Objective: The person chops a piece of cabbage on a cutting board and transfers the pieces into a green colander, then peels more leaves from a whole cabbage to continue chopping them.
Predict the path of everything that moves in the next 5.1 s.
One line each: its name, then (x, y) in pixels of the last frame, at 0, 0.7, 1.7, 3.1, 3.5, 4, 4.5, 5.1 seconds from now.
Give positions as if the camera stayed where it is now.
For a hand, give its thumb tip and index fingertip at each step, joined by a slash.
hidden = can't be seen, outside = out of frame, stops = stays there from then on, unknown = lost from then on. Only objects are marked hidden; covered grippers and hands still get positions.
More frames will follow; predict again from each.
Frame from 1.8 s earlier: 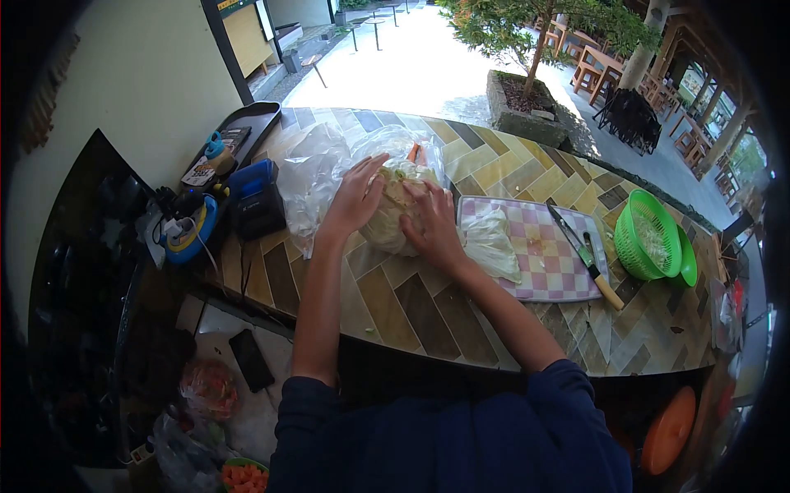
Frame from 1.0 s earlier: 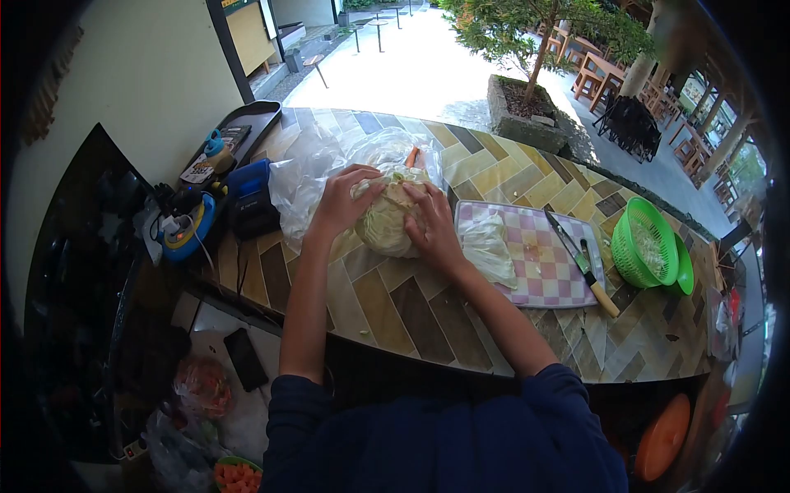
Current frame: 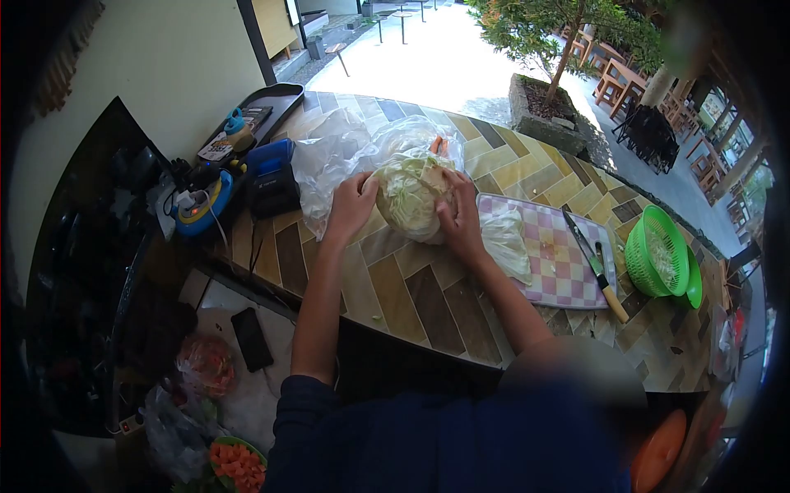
whole cabbage head: (413, 195) (449, 194) (454, 202) (439, 203) (446, 204) (426, 202) stops
cabbage leaf: (504, 243) (504, 243) (504, 243) (492, 241) (494, 246) (547, 239) (545, 263) (555, 260)
left hand: (376, 178)/(373, 175) (429, 174)/(430, 156) (442, 172)/(456, 165) (424, 183)/(426, 172) (454, 189)/(455, 171) (525, 218)/(533, 202) (546, 251)/(543, 237) (575, 272)/(566, 242)
right hand: (439, 203)/(447, 169) (428, 232)/(490, 192) (454, 241)/(487, 206) (490, 242)/(503, 203) (507, 261)/(522, 230) (555, 234)/(552, 228) (561, 284)/(558, 264) (576, 270)/(577, 242)

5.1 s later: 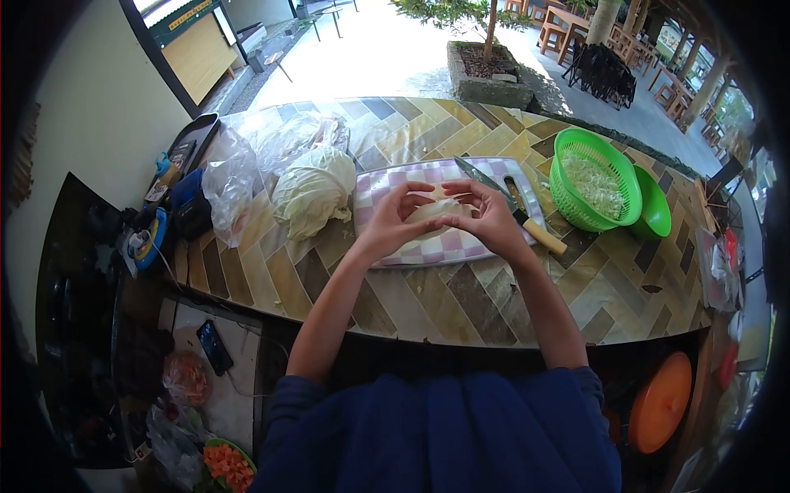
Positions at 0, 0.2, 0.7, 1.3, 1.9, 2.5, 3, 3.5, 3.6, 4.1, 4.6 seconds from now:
cabbage leaf: (433, 214) (431, 219) (420, 220) (426, 186) (421, 208) (426, 200) stops
kitchen knife with wooden handle: (510, 205) (510, 205) (510, 205) (510, 205) (506, 210) (447, 243) (439, 234) (438, 233) (436, 233) (442, 237) (480, 220)
left hand: (441, 223)/(433, 193) (436, 216)/(431, 193) (429, 203)/(428, 186) (425, 182)/(418, 146) (401, 210)/(391, 176) (422, 225)/(407, 198) (424, 225)/(407, 198) (422, 223)/(408, 198) (422, 221)/(408, 198) (405, 209)/(405, 197) (395, 207)/(391, 193)
right hand: (443, 220)/(442, 189) (446, 216)/(443, 189) (454, 199)/(449, 181) (465, 201)/(472, 179) (515, 224)/(514, 206) (465, 276)/(460, 242) (459, 280)/(454, 241) (457, 285)/(451, 242) (454, 280)/(448, 238) (461, 284)/(454, 240) (502, 252)/(496, 221)

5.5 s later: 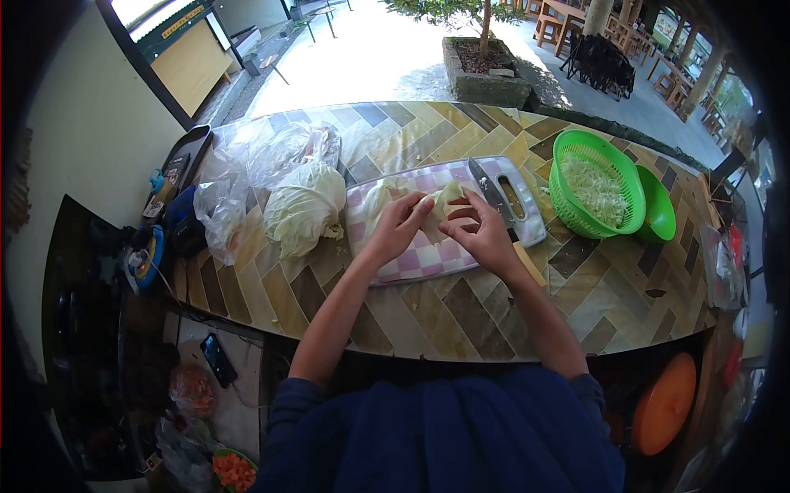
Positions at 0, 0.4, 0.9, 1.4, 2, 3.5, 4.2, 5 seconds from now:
cabbage leaf: (442, 207) (439, 213) (434, 211) (438, 219) (444, 221) (449, 221) (448, 220) (429, 218)
left hand: (431, 203)/(433, 205) (427, 211)/(430, 204) (430, 210)/(432, 209) (444, 225)/(442, 210) (434, 210)/(439, 203) (442, 216)/(447, 210) (440, 210)/(444, 206) (430, 203)/(428, 203)
right hand: (444, 225)/(450, 198) (453, 201)/(456, 196) (444, 213)/(441, 205) (450, 210)/(451, 198) (455, 225)/(460, 210) (454, 221)/(457, 218) (454, 228)/(458, 219) (461, 243)/(465, 226)

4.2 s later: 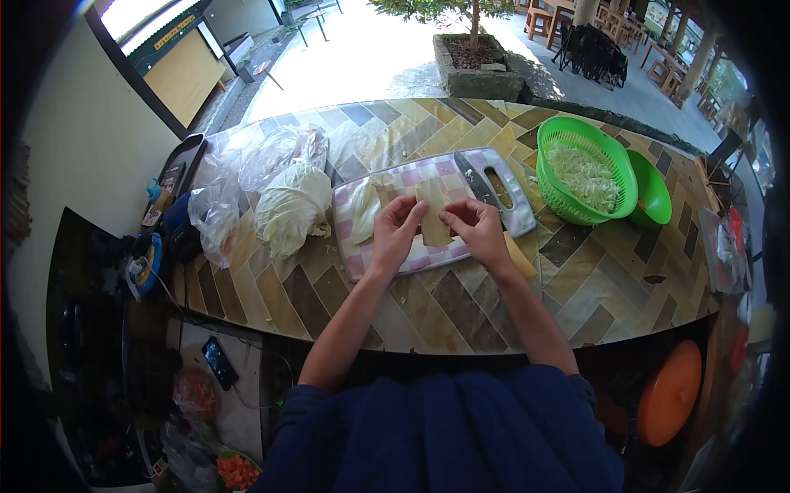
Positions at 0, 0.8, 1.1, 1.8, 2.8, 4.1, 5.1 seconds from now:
cabbage leaf: (433, 213) (415, 213) (433, 212) (437, 204) (427, 201) stops
kitchen knife with wooden handle: (490, 207) (490, 207) (487, 203) (462, 227) (453, 224) (446, 226) (455, 218)
left hand: (422, 203)/(427, 199) (412, 196)/(411, 197) (438, 211)/(430, 206) (440, 208)/(439, 203) (438, 218)/(439, 209) (440, 215)/(436, 208) (434, 219)/(439, 209)
right hand: (437, 220)/(442, 211) (445, 235)/(449, 217) (488, 241)/(495, 214) (472, 253)/(470, 227) (466, 274)/(461, 239) (452, 275)/(452, 238) (466, 251)/(461, 218)

